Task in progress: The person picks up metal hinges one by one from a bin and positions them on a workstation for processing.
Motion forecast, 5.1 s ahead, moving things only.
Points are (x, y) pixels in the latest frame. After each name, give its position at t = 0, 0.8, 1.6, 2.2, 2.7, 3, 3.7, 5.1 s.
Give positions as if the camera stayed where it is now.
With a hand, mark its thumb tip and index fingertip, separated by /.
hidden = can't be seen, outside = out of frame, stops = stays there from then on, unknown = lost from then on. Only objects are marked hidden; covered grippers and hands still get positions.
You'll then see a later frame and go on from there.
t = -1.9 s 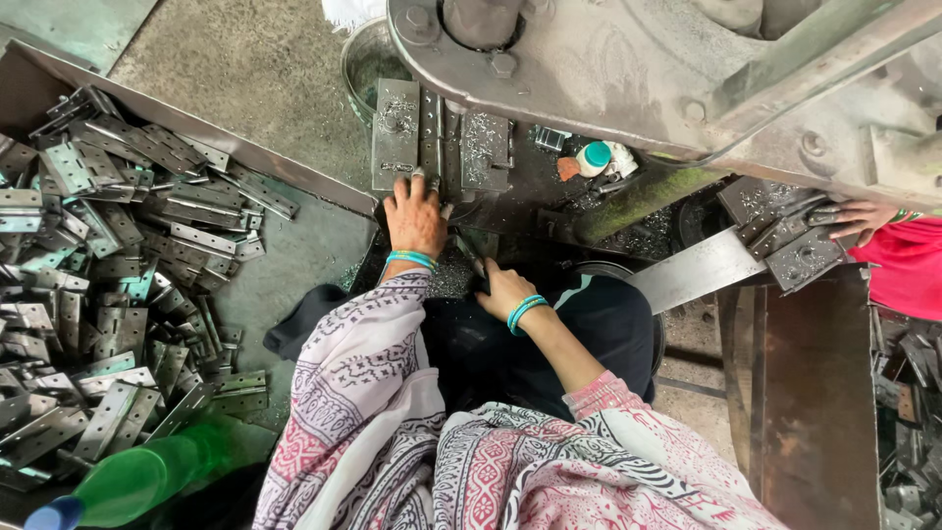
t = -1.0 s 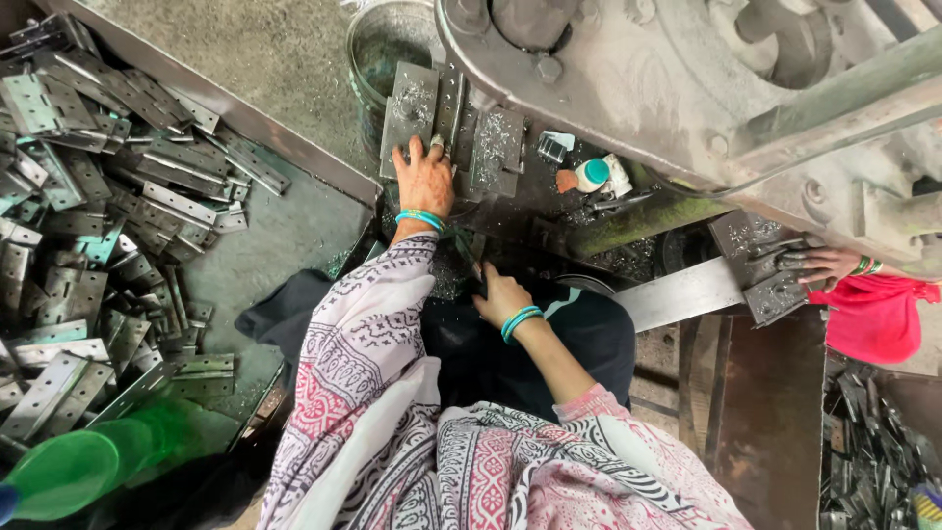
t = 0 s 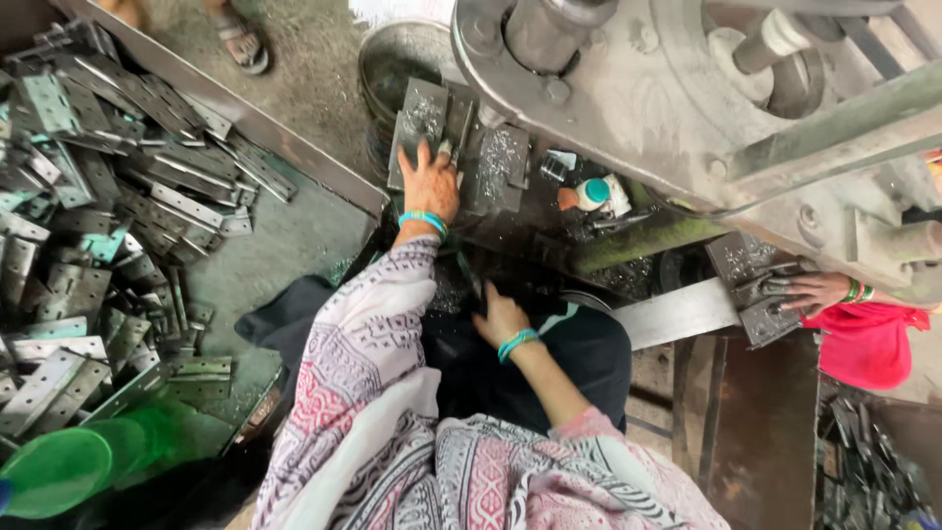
steel butt hinge: (462, 130) (460, 145) (460, 201) (456, 171) (454, 160) (459, 150) (456, 132) (441, 133)
dark metal lever handle: (473, 281) (482, 281) (470, 271) (468, 288) (467, 300) (476, 285) (471, 292) (465, 288)
left hand: (453, 177)/(451, 167) (452, 193)/(451, 184) (438, 203)/(430, 192) (461, 213)/(449, 188) (449, 198)/(444, 189) (447, 191)/(446, 187) (445, 170)/(446, 161) (223, 384)/(193, 377)
right hand: (476, 318)/(490, 280) (479, 310)/(490, 275) (477, 259)/(493, 228) (468, 221)/(463, 188) (464, 331)/(478, 295) (476, 310)/(488, 278) (468, 323)/(479, 288) (463, 315)/(470, 289)

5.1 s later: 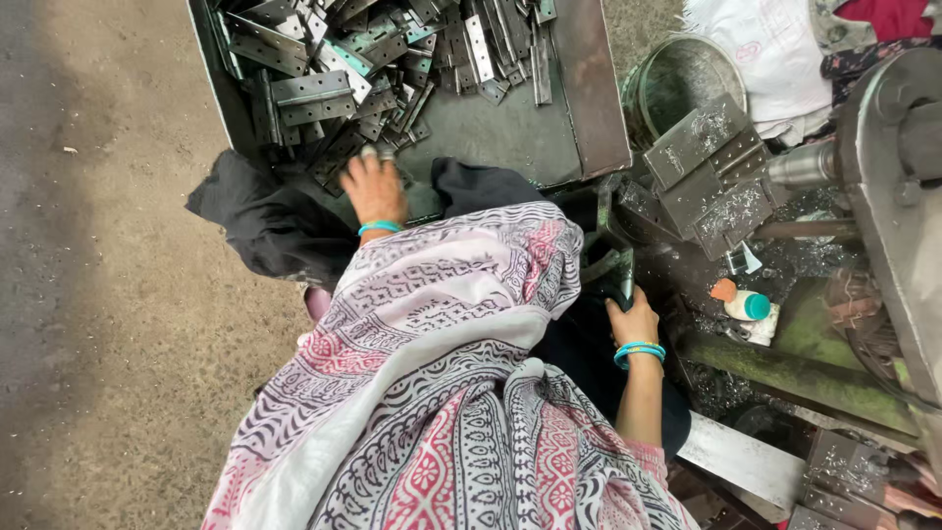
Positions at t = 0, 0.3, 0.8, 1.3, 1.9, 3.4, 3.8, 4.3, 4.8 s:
dark metal lever handle: (626, 283) (625, 281) (629, 284) (621, 284) (614, 293) (832, 423) stops
left hand: (395, 179)/(384, 155) (381, 185)/(358, 147) (451, 172)/(455, 141) (436, 225)/(449, 198) (437, 137)/(444, 111) (586, 145)/(597, 121) (588, 151)/(601, 121) (581, 132)/(602, 96) (620, 39)/outside
right hand: (608, 300)/(627, 286) (607, 298)/(627, 286) (610, 300)/(633, 284) (605, 300)/(628, 287) (599, 312)/(628, 295) (580, 525)/(585, 484) (655, 498)/(668, 455) outside/(646, 490) outside

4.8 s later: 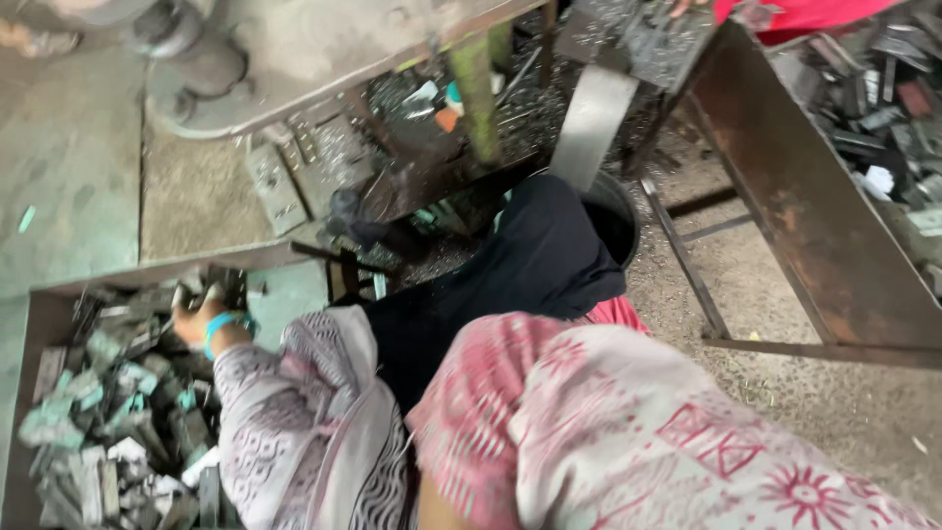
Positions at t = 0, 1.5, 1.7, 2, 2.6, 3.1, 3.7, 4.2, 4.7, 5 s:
steel butt hinge: hidden hidden hidden (352, 174) (322, 154) (321, 154) (321, 155) (319, 144) (328, 155) (327, 153)
dark metal lever handle: (383, 236) hidden hidden hidden (339, 230) (381, 245) (401, 259) (388, 255) (392, 241) (405, 250)
right hand: (502, 510)/outside (327, 192)/(313, 188) (343, 204)/(329, 188) (357, 208)/(353, 185) (382, 229)/(407, 214) (427, 259)/(433, 235) (440, 269)/(443, 245) (430, 265)/(434, 238) (437, 252)/(440, 228) (443, 264)/(443, 237)

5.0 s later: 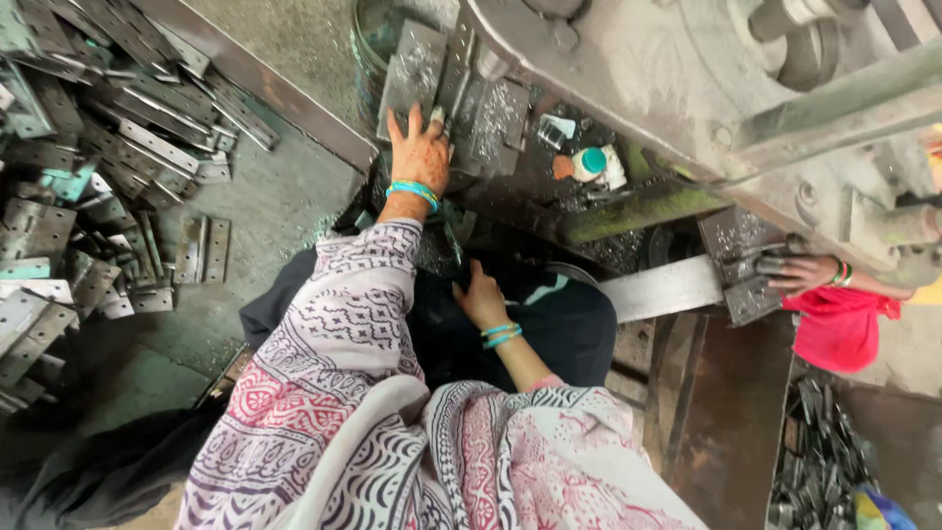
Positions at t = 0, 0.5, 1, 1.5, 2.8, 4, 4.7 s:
steel butt hinge: (459, 94) (464, 92) (467, 78) (458, 91) (447, 143) (452, 111) (461, 96)
left hand: (450, 147)/(442, 132) (456, 139)/(446, 125) (460, 128)/(451, 114) (448, 143)/(445, 133) (422, 157)/(426, 124) (444, 153)/(442, 146) (447, 135)/(447, 130)
right hand: (454, 284)/(473, 260) (451, 289)/(470, 262) (464, 288)/(481, 256) (461, 279)/(477, 249) (474, 176)/(469, 151) (463, 283)/(480, 261) (459, 292)/(474, 261)

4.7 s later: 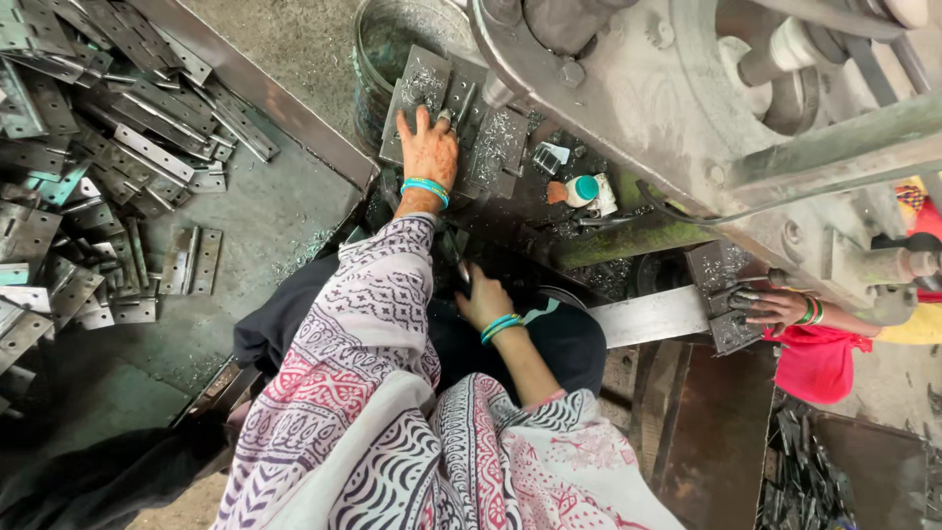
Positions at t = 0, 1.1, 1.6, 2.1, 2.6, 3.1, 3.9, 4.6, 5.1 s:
steel butt hinge: (464, 105) (462, 89) (462, 89) (462, 89) (462, 89) (464, 75) (465, 67) (462, 58) hidden
steel butt hinge: (191, 261) (191, 261) (215, 242) (362, 128) (453, 144) (451, 125) (450, 121) (454, 113) (454, 105)
dark metal lever handle: (462, 274) (469, 261) (463, 260) (461, 263) (459, 258) (463, 251) (463, 258) (462, 263) (460, 265)
left hand: (448, 142)/(448, 137) (352, 147)/(352, 126) (230, 255)/(194, 235) (376, 144)/(358, 93) (452, 180)/(439, 163) (442, 161)/(441, 157) (448, 162)/(445, 156) (449, 150)/(447, 141) (444, 145)/(442, 141)
right hand: (458, 296)/(472, 266) (464, 289)/(477, 258) (459, 283)/(472, 253) (457, 286)/(472, 252) (454, 285)/(471, 248) (459, 280)/(475, 247) (460, 289)/(473, 252) stops

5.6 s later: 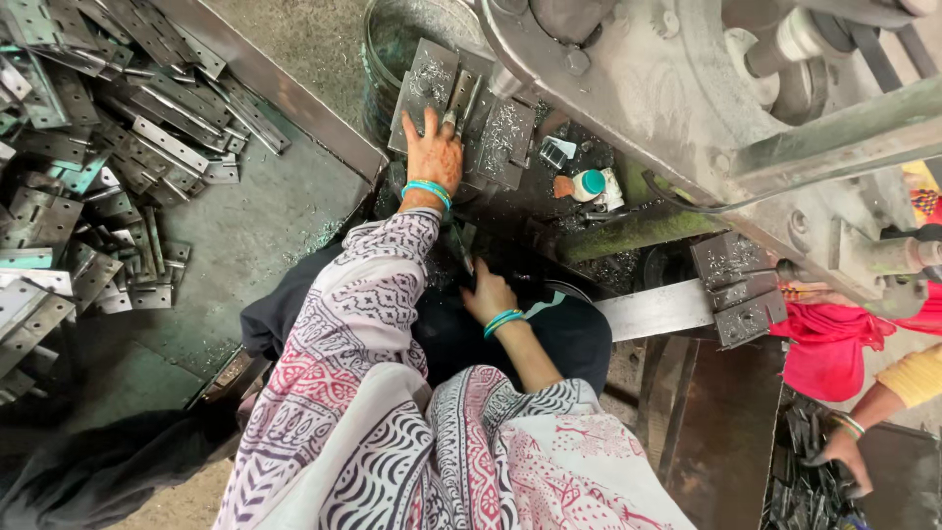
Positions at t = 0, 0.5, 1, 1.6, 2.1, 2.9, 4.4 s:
steel butt hinge: (468, 100) (468, 99) (471, 89) (460, 133) (457, 153) (456, 146) (463, 118)
dark metal lever handle: (468, 264) (458, 278) (455, 278) (469, 257) (466, 257) hidden (467, 265)
left hand: (454, 150)/(451, 137) (456, 146)/(456, 133) (464, 135)/(459, 122) (442, 182)/(441, 180) (448, 183)/(448, 173) (448, 162)/(443, 143) (451, 157)/(448, 156)
right hand: (462, 290)/(477, 256) (456, 303)/(473, 272) (451, 303)/(467, 271) (464, 281)/(477, 252) (460, 282)/(478, 253) (470, 184)/(471, 169) (461, 286)/(474, 260)

